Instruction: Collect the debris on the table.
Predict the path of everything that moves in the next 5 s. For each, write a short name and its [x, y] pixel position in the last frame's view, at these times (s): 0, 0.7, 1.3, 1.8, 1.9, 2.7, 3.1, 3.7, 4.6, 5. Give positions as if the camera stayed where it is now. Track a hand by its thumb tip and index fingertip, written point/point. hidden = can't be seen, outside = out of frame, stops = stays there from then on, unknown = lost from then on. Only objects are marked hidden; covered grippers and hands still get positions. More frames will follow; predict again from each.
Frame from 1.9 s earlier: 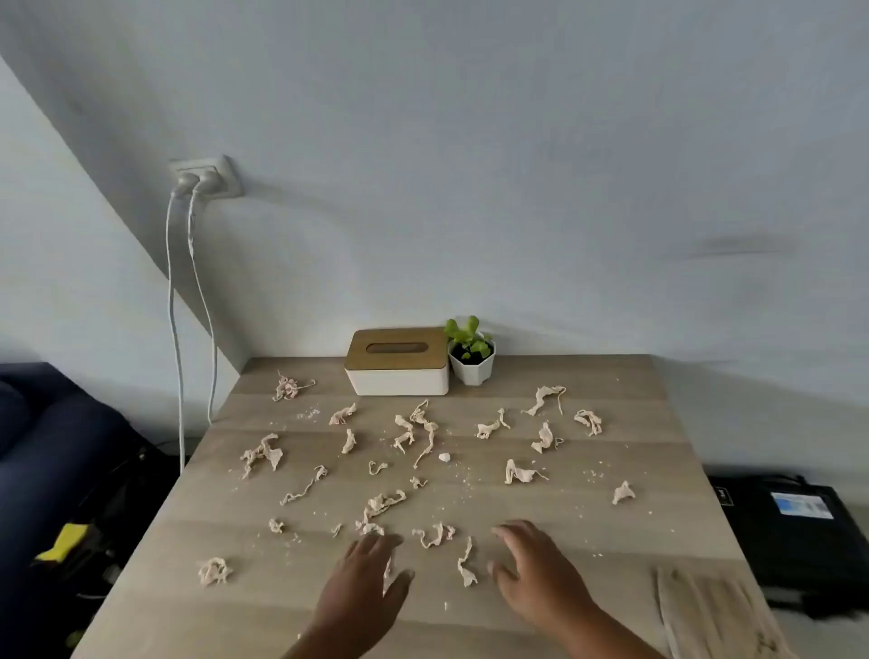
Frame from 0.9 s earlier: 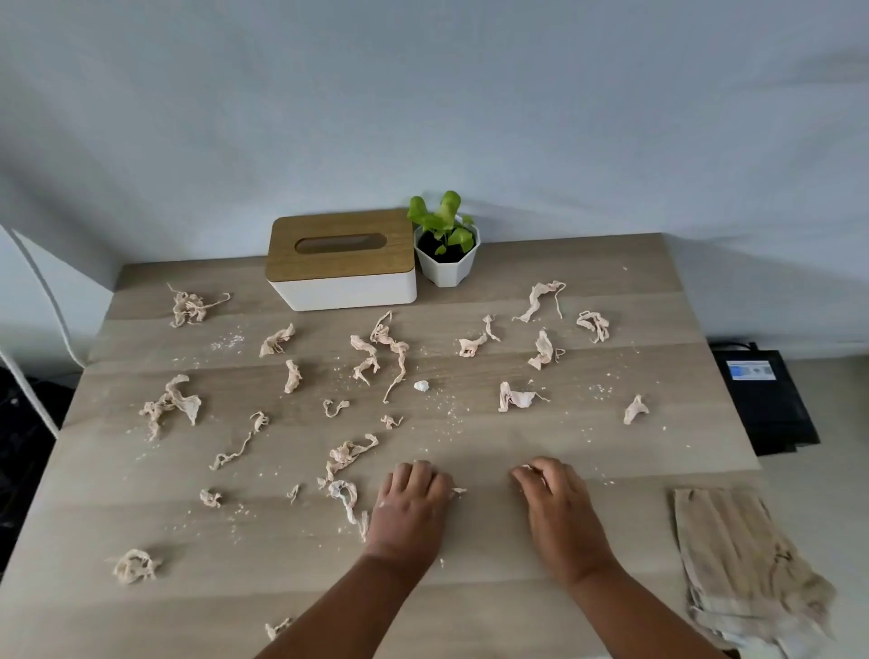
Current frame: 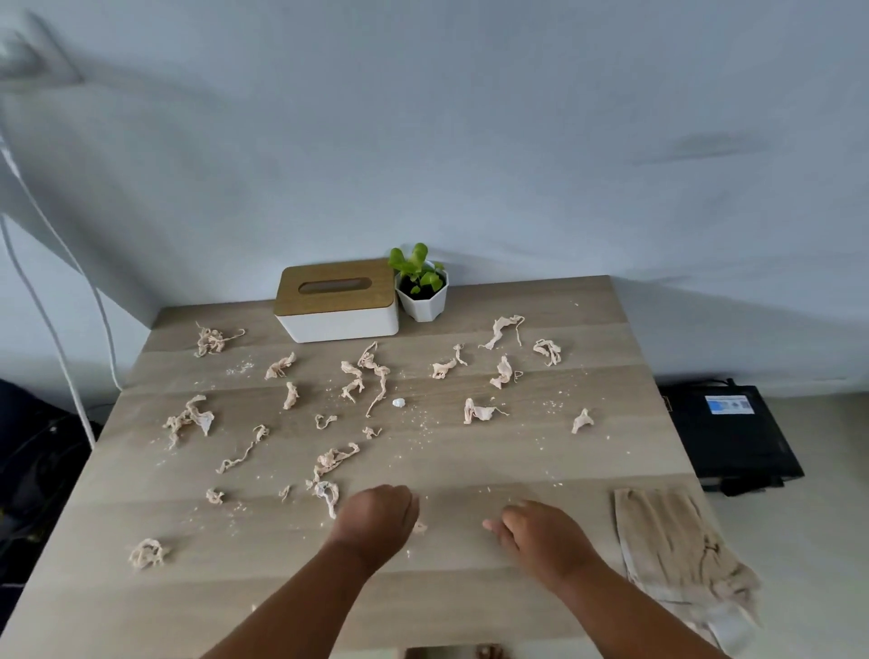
beige scrap with thin tail: [479, 412] [479, 412] [479, 412] [479, 412] [479, 412] [479, 412] [481, 413] [474, 428] hidden hidden
left hand: [417, 507]/[397, 520] [434, 459]/[424, 467] [470, 475]/[446, 479] [476, 447]/[441, 446] [477, 433]/[448, 430] [493, 396]/[471, 391] [490, 415]/[467, 404] [467, 418]/[468, 412] [443, 380]/[431, 385] [438, 358]/[443, 364]
right hand: [487, 518]/[509, 531] [538, 489]/[558, 504] [511, 490]/[518, 501] [582, 494]/[567, 489] [605, 497]/[582, 473] [571, 412]/[592, 409] [574, 421]/[586, 422] [600, 429]/[583, 410] [543, 383]/[540, 386] [543, 376]/[532, 372]

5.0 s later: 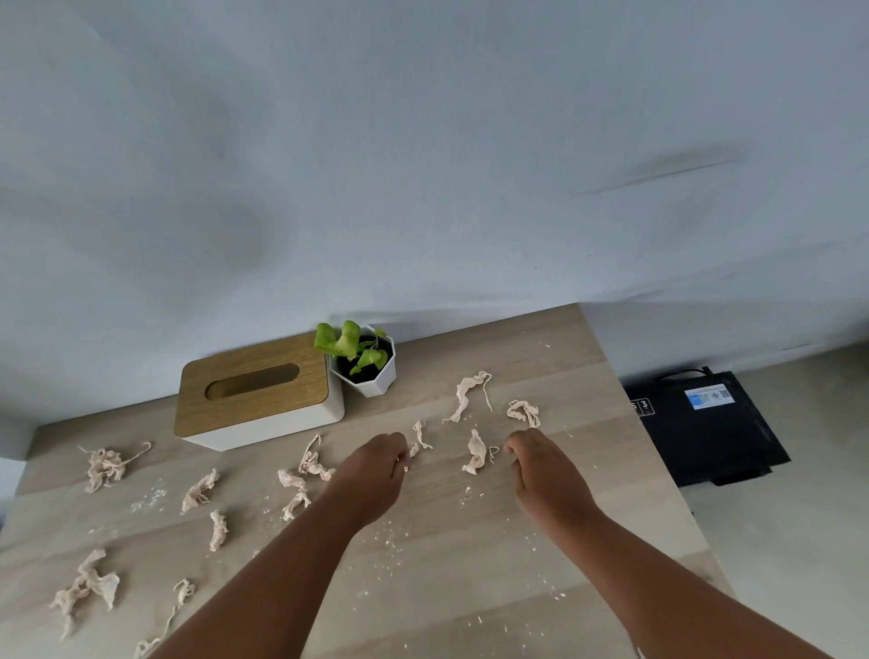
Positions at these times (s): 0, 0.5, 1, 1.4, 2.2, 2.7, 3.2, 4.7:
bent beige scrap: [417, 440] [416, 445] [430, 441] [436, 434] hidden hidden hidden hidden
left hand: [395, 459]/[401, 468] [429, 461]/[414, 422] [427, 437]/[411, 441] [433, 426]/[413, 443] [425, 491]/[403, 506] [422, 503]/[397, 514] [404, 529]/[389, 538] [354, 538]/[347, 526]
right hand: [523, 462]/[509, 455] [465, 458]/[513, 404] [479, 445]/[500, 442] [475, 454]/[500, 458] [506, 485]/[509, 481] [510, 497]/[529, 508] [491, 504]/[509, 504] [452, 401]/[478, 388]

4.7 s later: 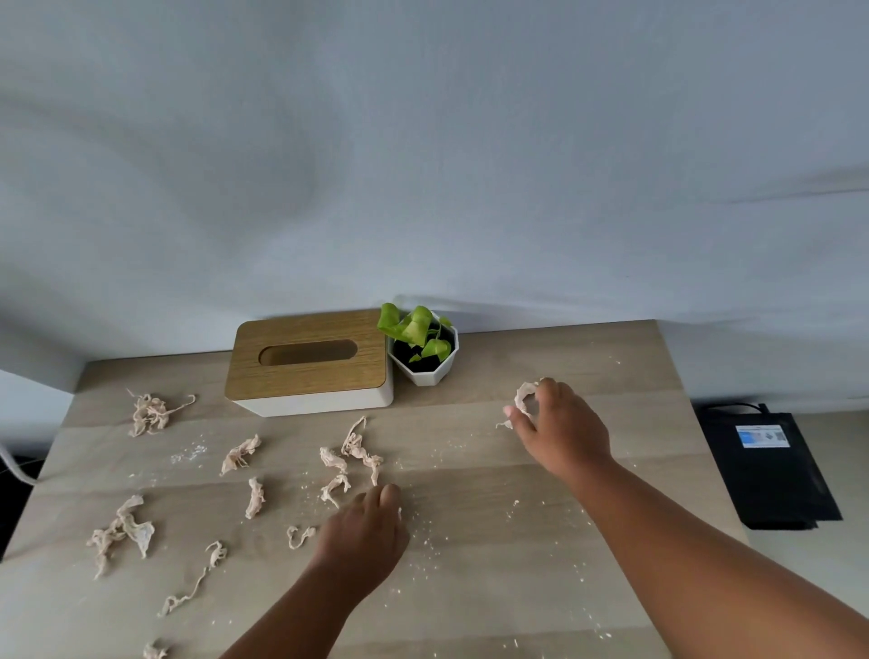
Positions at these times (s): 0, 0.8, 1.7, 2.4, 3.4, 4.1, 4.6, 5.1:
beige scrap with dangling thread: [524, 397] [510, 419] hidden hidden hidden hidden hidden hidden
long stringy beige scrap: [361, 447] [361, 447] [361, 447] [361, 447] [355, 462] [376, 468] hidden hidden
left hand: [391, 533]/[386, 519] [398, 504]/[393, 502] [307, 525]/[320, 517] [308, 502]/[309, 483] [318, 463]/[317, 458] [316, 472]/[309, 461] [328, 509]/[312, 524] [365, 551]/[383, 537]
right hand: [511, 407]/[540, 397] [519, 415]/[536, 414] [461, 492]/[443, 482] [374, 502]/[392, 477] [346, 474]/[373, 443] [375, 469]/[389, 461] [408, 501]/[440, 518] [506, 567]/[501, 559]

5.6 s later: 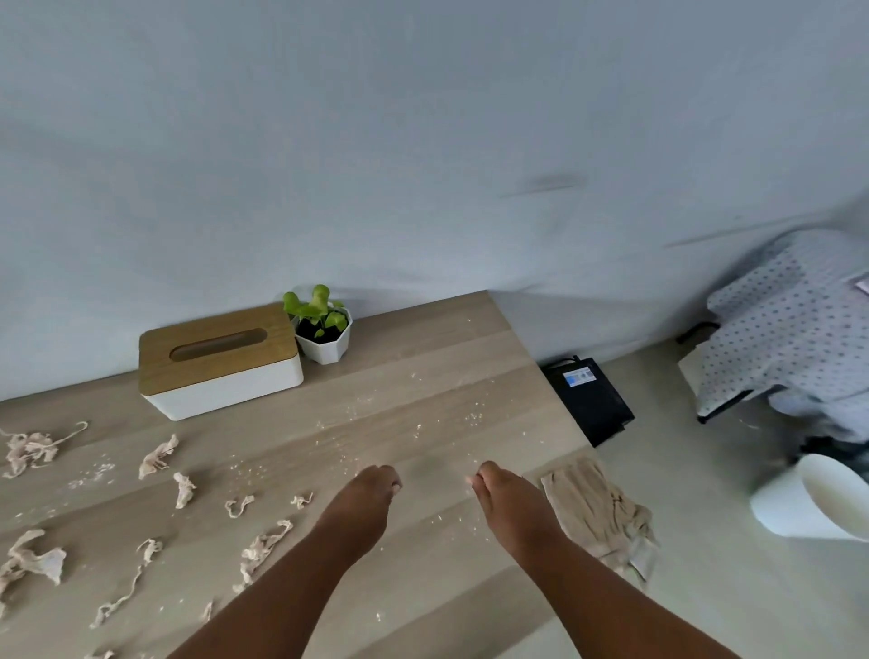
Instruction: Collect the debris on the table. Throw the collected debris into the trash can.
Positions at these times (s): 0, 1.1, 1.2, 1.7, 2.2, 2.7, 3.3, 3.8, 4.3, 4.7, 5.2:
left hand: [391, 486]/[396, 494] [688, 628]/[693, 657] [715, 635]/outside [718, 606]/[722, 635] [742, 532]/[745, 555] [692, 529]/[704, 546] [641, 503]/[654, 513] [607, 511]/[617, 520] [578, 516]/[586, 521] [574, 521]/[579, 513] [570, 508]/[552, 504]
right hand: [472, 473]/[483, 485] outside outside outside [856, 580]/[853, 613] [767, 535]/[776, 565] [698, 502]/[707, 521] [646, 504]/[654, 518] [608, 506]/[613, 518] [604, 514]/[596, 510] [596, 516]/[594, 510]

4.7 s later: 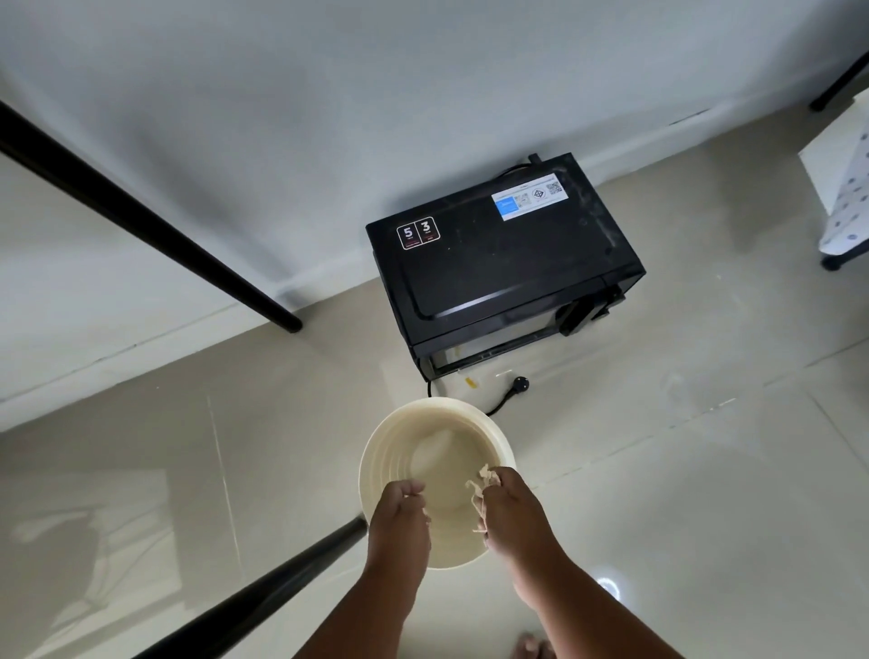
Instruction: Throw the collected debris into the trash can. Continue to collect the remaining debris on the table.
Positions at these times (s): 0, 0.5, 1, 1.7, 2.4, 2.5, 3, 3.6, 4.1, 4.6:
left hand: [413, 509]/[430, 490] [416, 479]/[394, 463] [406, 486]/[402, 469] outside/[368, 615] unknown
right hand: [487, 495]/[471, 485] [468, 498]/[473, 481] [484, 490]/[506, 456] [571, 650]/[573, 600] unknown

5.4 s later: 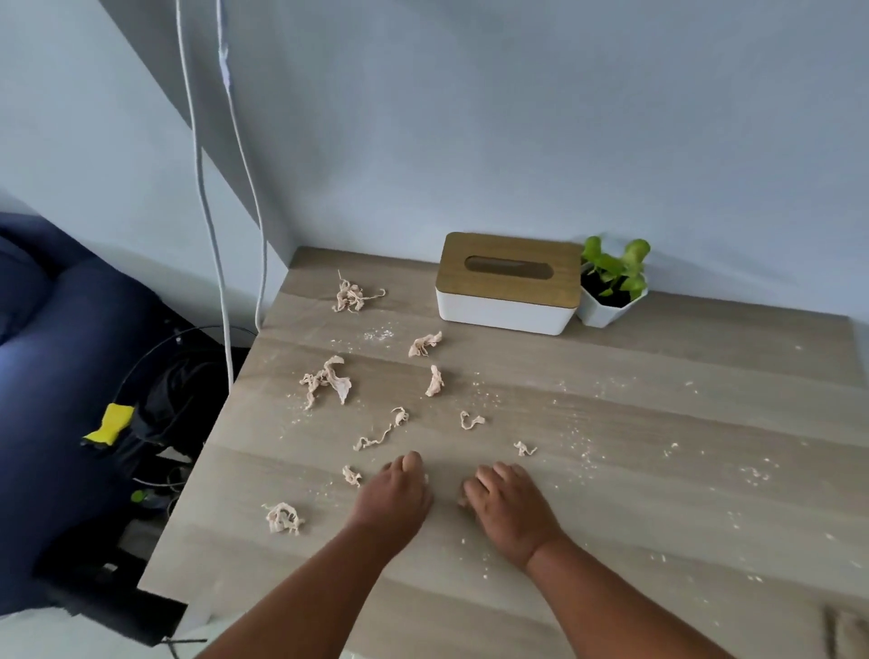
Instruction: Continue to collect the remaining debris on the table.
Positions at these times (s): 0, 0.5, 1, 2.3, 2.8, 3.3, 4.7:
small knotted beige scrap: [524, 448] [524, 448] [524, 448] [524, 448] [524, 448] [524, 448] [551, 509]
left hand: [423, 474]/[414, 469] [413, 450]/[408, 454] [416, 440]/[401, 451] [476, 430]/[462, 422] [457, 434]/[452, 439] [441, 443]/[429, 450] [416, 465]/[412, 465]
right hand: [470, 496]/[477, 504] [493, 470]/[511, 479] [535, 460]/[541, 480] [541, 482]/[533, 466] [556, 465]/[543, 455] [558, 488]/[554, 489] [557, 520]/[551, 513]

